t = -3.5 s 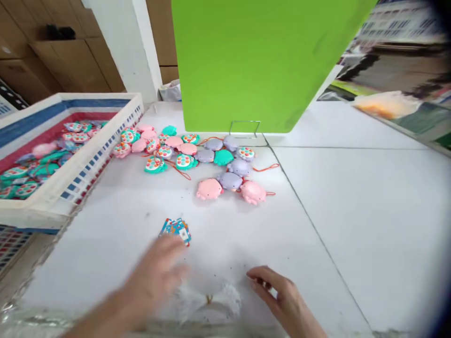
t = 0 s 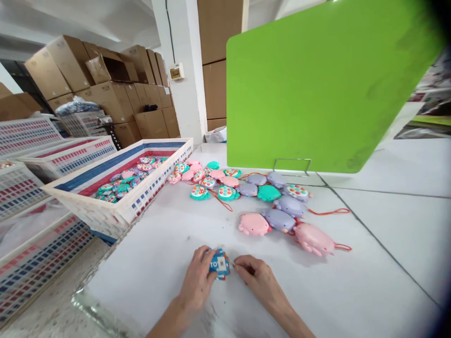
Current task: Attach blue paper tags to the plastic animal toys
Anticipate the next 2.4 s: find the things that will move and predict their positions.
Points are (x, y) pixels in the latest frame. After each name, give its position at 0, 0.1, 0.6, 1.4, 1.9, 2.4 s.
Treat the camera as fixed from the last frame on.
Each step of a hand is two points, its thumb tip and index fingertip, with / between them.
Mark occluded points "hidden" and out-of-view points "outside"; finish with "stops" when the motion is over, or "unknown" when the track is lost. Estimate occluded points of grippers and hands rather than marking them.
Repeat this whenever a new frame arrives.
blue paper tag: (219, 264) (219, 264) (240, 294) (244, 295) stops
left hand: (211, 273)/(218, 252) (211, 272)/(218, 254) (242, 284)/(240, 293) (254, 302)/(250, 297) (257, 305)/(254, 297) (254, 305)/(251, 302)
right hand: (237, 265)/(235, 272) (237, 265)/(236, 272) (253, 291)/(254, 304) (279, 301)/(275, 318) (264, 306)/(271, 332) (260, 304)/(268, 332)

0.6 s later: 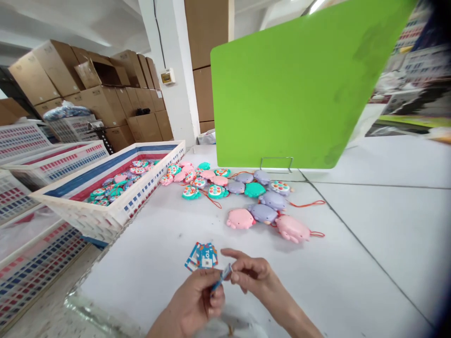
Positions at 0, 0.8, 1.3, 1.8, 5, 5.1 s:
blue paper tag: (222, 278) (226, 279) (228, 278) (226, 280) hidden (351, 299)
left hand: (223, 269)/(223, 278) (233, 283)/(232, 281) (236, 285)/(235, 280) (233, 285)/(232, 285) (290, 230)/(292, 234) (291, 230)/(292, 233)
right hand: (231, 273)/(233, 285) (253, 279)/(252, 295) (241, 286)/(247, 307) (239, 285)/(245, 307) unknown

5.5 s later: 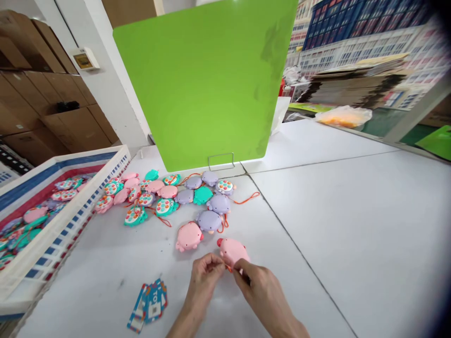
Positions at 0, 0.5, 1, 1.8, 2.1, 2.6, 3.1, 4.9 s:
pink plastic animal toy: (234, 253) (226, 265) (223, 286) (218, 288) (219, 292) (225, 299) (221, 301) hidden
blue paper tag: (255, 304) (230, 286) (217, 308) (216, 303) (222, 312) (221, 318) (217, 318) hidden
left hand: (227, 266)/(229, 271) (214, 269)/(218, 263) (222, 285)/(221, 298) (209, 290)/(204, 299) (211, 302)/(212, 302) (215, 304)/(214, 303) (212, 305)/(212, 304) outside
right hand: (236, 269)/(236, 280) (229, 262)/(221, 250) (219, 282)/(209, 283) (220, 284)/(219, 289) (219, 289)/(214, 298) (219, 293)/(218, 304) (215, 299)/(216, 311) outside

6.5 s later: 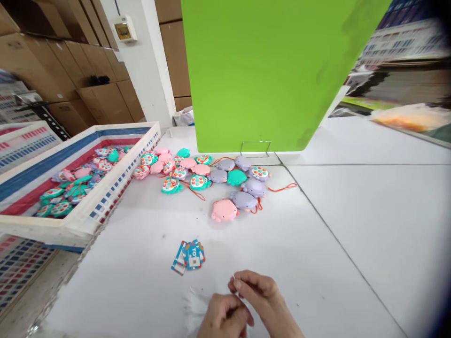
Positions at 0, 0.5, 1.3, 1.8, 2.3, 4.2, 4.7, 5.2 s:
pink plastic animal toy: (224, 210) (224, 210) (224, 210) (224, 210) (224, 210) (224, 210) (224, 210) (235, 223)
blue paper tag: hidden (195, 257) (184, 243) (214, 263) (217, 265) hidden hidden (265, 264)

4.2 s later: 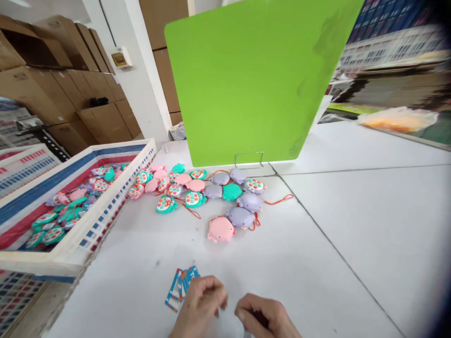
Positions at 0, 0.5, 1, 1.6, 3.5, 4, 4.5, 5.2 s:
pink plastic animal toy: (221, 229) (221, 229) (229, 250) (257, 290) (272, 313) (274, 317) (272, 318) (266, 320)
blue paper tag: hidden hidden (263, 299) (273, 316) (281, 294) (282, 313) (281, 315) (279, 326)
left hand: (221, 285)/(223, 298) (211, 220)/(209, 229) (226, 235)/(227, 245) (261, 287)/(273, 306) (281, 293)/(277, 298) (280, 298)/(282, 305) (277, 297)/(279, 303) (272, 306)/(279, 313)

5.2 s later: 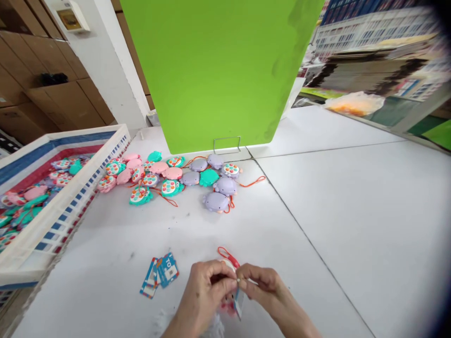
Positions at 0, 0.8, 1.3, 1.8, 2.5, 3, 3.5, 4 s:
pink plastic animal toy: (228, 298) (217, 276) (160, 279) hidden hidden hidden hidden hidden
blue paper tag: (238, 301) (232, 313) (148, 255) hidden hidden hidden hidden hidden
bundle of white plastic fasteners: (190, 325) (190, 325) (190, 325) (190, 325) (195, 331) (197, 324) outside outside
left hand: (234, 284)/(240, 289) (225, 296)/(232, 303) (135, 246)/(138, 250) unknown
right hand: (236, 280)/(239, 295) (228, 296)/(241, 311) unknown

